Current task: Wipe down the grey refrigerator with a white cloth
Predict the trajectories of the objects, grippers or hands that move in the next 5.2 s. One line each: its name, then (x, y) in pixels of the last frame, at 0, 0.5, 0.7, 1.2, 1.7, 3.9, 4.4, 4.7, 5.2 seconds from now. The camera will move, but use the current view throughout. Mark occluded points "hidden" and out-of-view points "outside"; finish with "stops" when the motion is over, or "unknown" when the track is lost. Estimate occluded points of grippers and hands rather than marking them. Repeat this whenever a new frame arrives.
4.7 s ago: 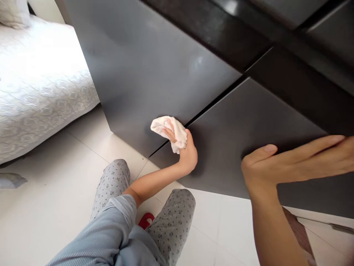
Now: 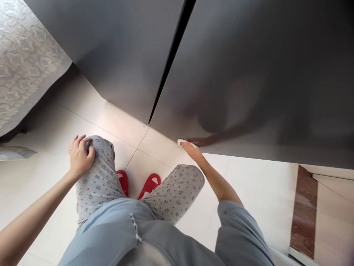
white cloth: (185, 143) (176, 128) (172, 120) (157, 94) (163, 61) hidden hidden hidden hidden

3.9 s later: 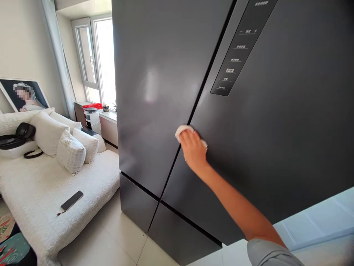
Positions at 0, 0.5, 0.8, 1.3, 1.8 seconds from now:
white cloth: (189, 138) (157, 172) (138, 191) (123, 172) (112, 151)

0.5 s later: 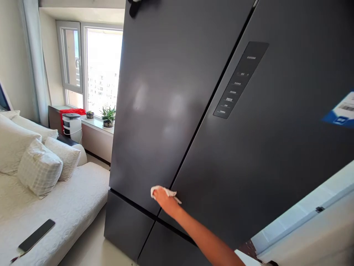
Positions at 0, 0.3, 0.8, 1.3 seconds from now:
white cloth: (160, 189) (139, 214) (124, 193) (108, 169)

